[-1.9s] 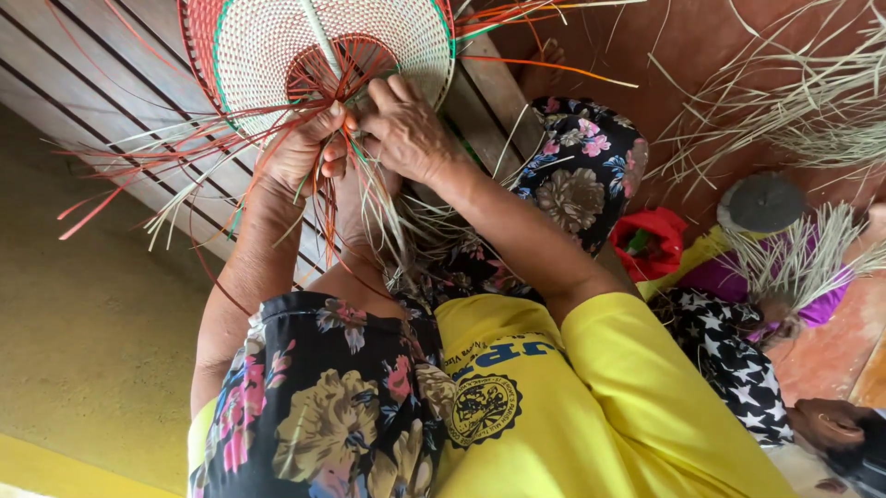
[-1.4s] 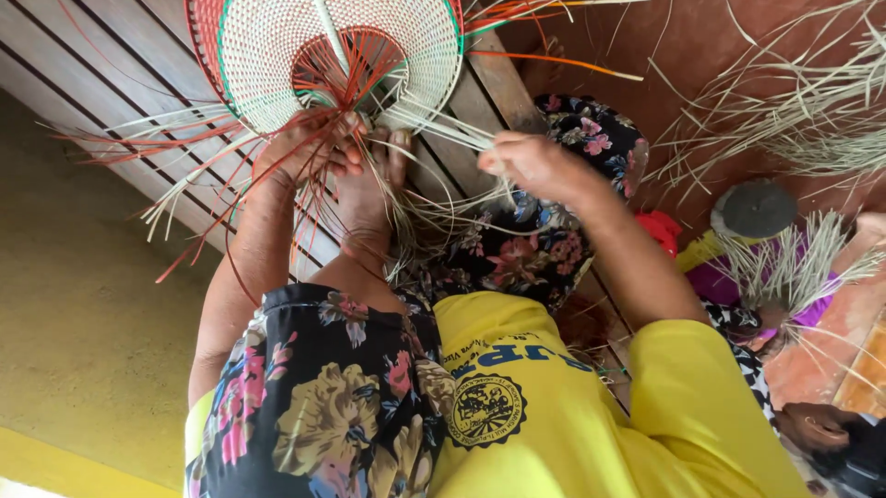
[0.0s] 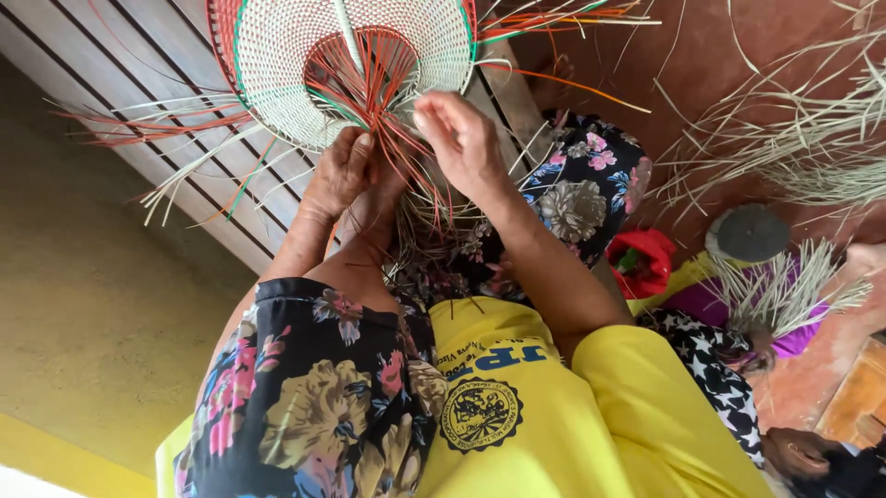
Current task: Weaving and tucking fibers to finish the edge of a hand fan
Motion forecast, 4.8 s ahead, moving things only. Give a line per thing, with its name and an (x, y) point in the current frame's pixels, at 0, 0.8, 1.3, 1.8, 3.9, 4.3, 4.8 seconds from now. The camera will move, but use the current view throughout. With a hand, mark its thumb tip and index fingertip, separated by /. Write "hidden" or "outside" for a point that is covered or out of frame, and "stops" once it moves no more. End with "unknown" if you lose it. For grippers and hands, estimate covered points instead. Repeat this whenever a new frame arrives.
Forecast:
left hand: (371, 137)/(374, 152) (357, 127)/(359, 140) (375, 139)/(377, 146) (368, 122)/(366, 144) (359, 134)/(337, 157) (359, 132)/(339, 156) (365, 129)/(345, 155)
right hand: (415, 121)/(413, 111) (394, 156)/(403, 162) (382, 156)/(389, 150) (388, 160)/(395, 168) (421, 135)/(400, 115) (476, 95)/(480, 59) (506, 94)/(514, 99)

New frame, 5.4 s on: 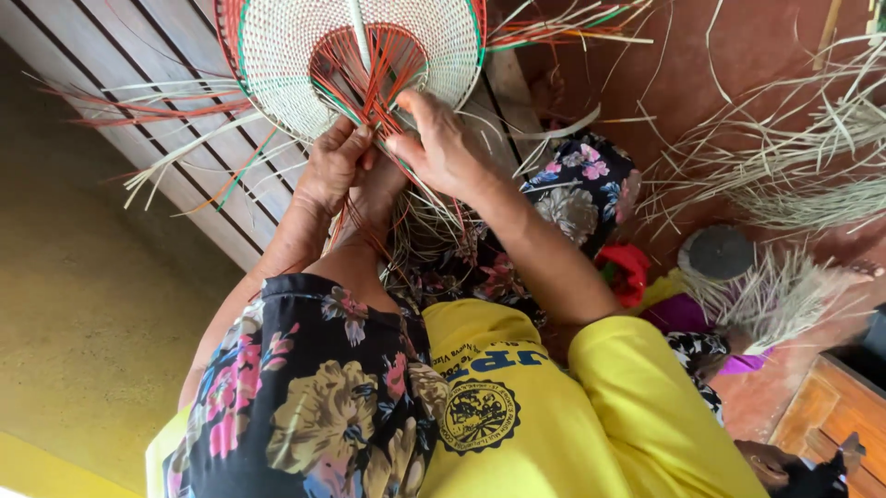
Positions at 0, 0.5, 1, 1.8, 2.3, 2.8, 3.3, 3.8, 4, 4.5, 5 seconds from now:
left hand: (370, 125)/(369, 140) (373, 122)/(377, 130) (379, 110)/(378, 135) (359, 101)/(368, 125) (373, 131)/(377, 142) (375, 156)/(372, 151) (299, 220)/(275, 225) (352, 141)/(354, 127) (352, 141)/(352, 127) (362, 146)/(363, 148) (354, 150)/(360, 147)
right hand: (398, 123)/(402, 102) (407, 119)/(410, 126) (467, 275)/(471, 272) (385, 148)/(385, 143) (378, 135)/(383, 143) (381, 142)/(394, 145) (363, 133)/(387, 139) (368, 144)/(376, 147) (372, 142)/(385, 146) (372, 141)/(387, 151) (370, 141)/(364, 137)

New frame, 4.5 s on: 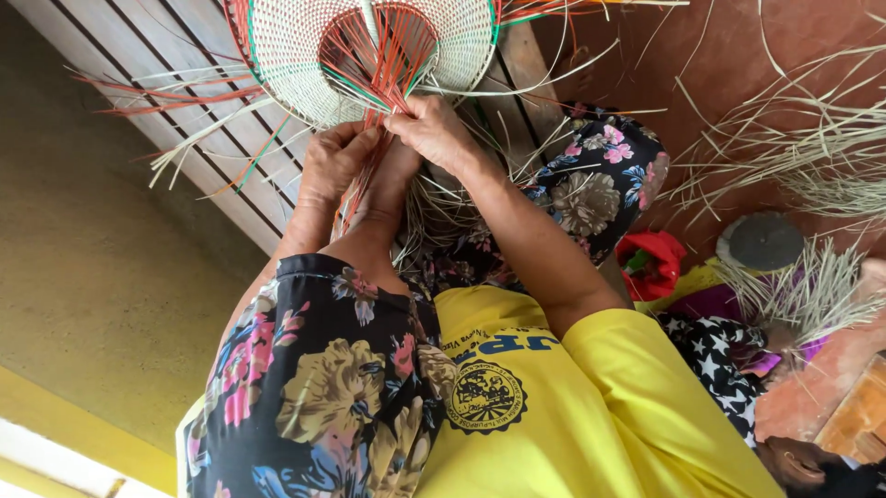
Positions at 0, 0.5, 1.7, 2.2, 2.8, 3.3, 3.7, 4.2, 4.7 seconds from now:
left hand: (377, 131)/(379, 132) (369, 134)/(375, 131) (378, 133)/(381, 135) (392, 172)/(385, 183) (373, 91)/(346, 122) (367, 115)/(357, 121) (367, 110)/(358, 118) (369, 109)/(371, 120) (375, 130)/(375, 144)
right hand: (386, 125)/(401, 134) (383, 124)/(378, 121) (378, 125)/(395, 128) (373, 122)/(397, 130) (379, 94)/(394, 122) (379, 93)/(401, 131) (381, 97)/(400, 129) (381, 99)/(400, 124) (377, 105)/(402, 124)

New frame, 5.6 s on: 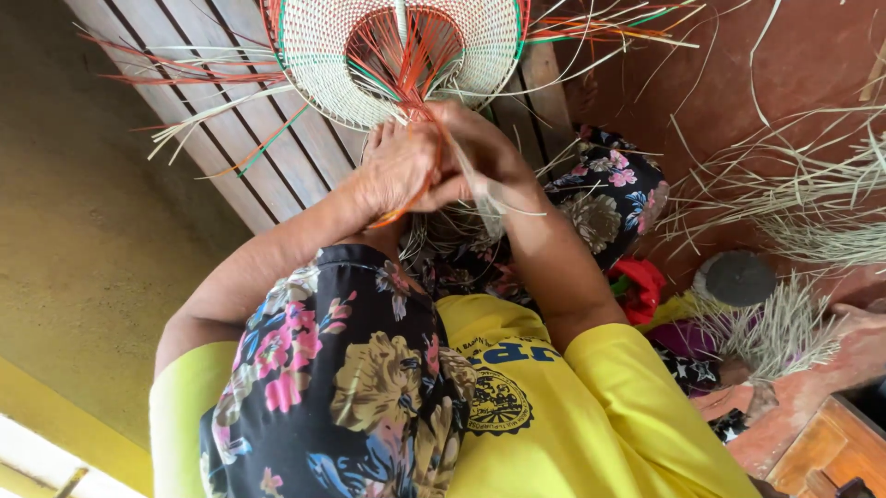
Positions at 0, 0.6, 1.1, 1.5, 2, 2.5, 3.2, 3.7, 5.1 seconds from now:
left hand: (447, 174)/(428, 161) (328, 169)/(313, 165) (411, 148)/(389, 131) (406, 110)/(406, 131) (396, 99)/(393, 123) (408, 135)/(412, 134) (414, 114)/(406, 137) (419, 122)/(411, 139) (414, 124)/(404, 134)
right hand: (402, 113)/(405, 130) (406, 130)/(416, 134) (409, 136)/(419, 143) (407, 131)/(409, 141) (422, 137)/(427, 151) (425, 137)/(427, 150) (496, 226)/(502, 235) (437, 142)/(432, 137) (393, 89)/(418, 113)

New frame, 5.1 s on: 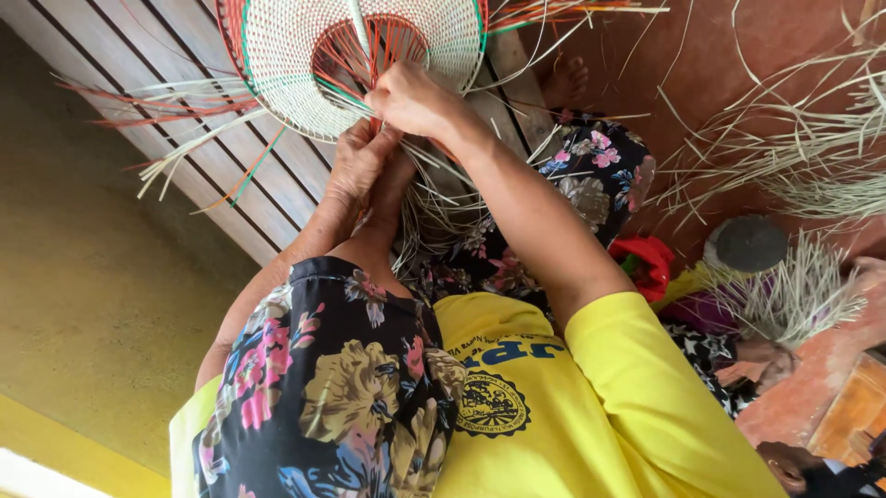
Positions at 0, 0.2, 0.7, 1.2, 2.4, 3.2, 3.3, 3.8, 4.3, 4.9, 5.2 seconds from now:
left hand: (395, 127)/(387, 138) (389, 116)/(389, 132) (384, 106)/(384, 143) (387, 109)/(383, 141) (390, 110)/(385, 133) (392, 108)/(387, 139) (392, 112)/(390, 143) (391, 115)/(406, 128) (381, 130)/(376, 140) (387, 140)/(385, 138) (389, 117)/(385, 138)
right hand: (369, 95)/(396, 115) (339, 72)/(342, 94) (404, 107)/(406, 104) (396, 118)/(414, 133) (394, 82)/(429, 118) (415, 111)/(424, 118) (415, 112)/(425, 126) (347, 200)/(350, 190) (416, 110)/(404, 92) (437, 211)/(429, 208) (462, 145)/(446, 146)

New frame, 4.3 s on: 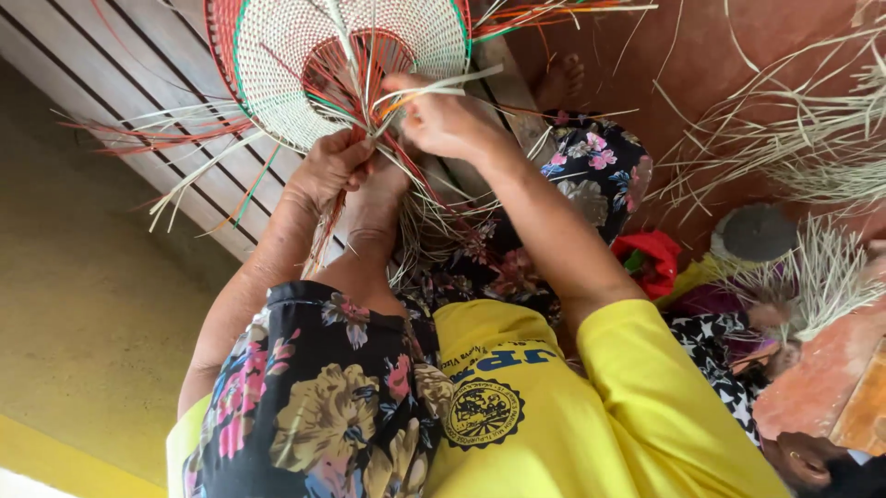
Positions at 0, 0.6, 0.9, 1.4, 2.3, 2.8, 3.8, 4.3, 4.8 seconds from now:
round woven hand fan with red and green trim: (343, 33) (348, 34) (346, 35) (342, 39) (344, 48) (343, 50) (341, 50) (343, 55) (341, 47)
left hand: (374, 142)/(370, 152) (381, 151)/(379, 149) (382, 128)/(379, 150) (380, 120)/(382, 160) (374, 150)/(376, 166) (374, 145)/(374, 163) (371, 146)/(379, 159) (374, 155)/(379, 165) (324, 254)/(316, 250)
right hand: (405, 122)/(393, 104) (433, 219)/(425, 216) (453, 154)/(437, 155) (396, 159)/(405, 154) (406, 143)/(416, 156) (401, 140)/(411, 147) (376, 144)/(382, 160) (375, 149)/(383, 158) (380, 141)/(387, 151)

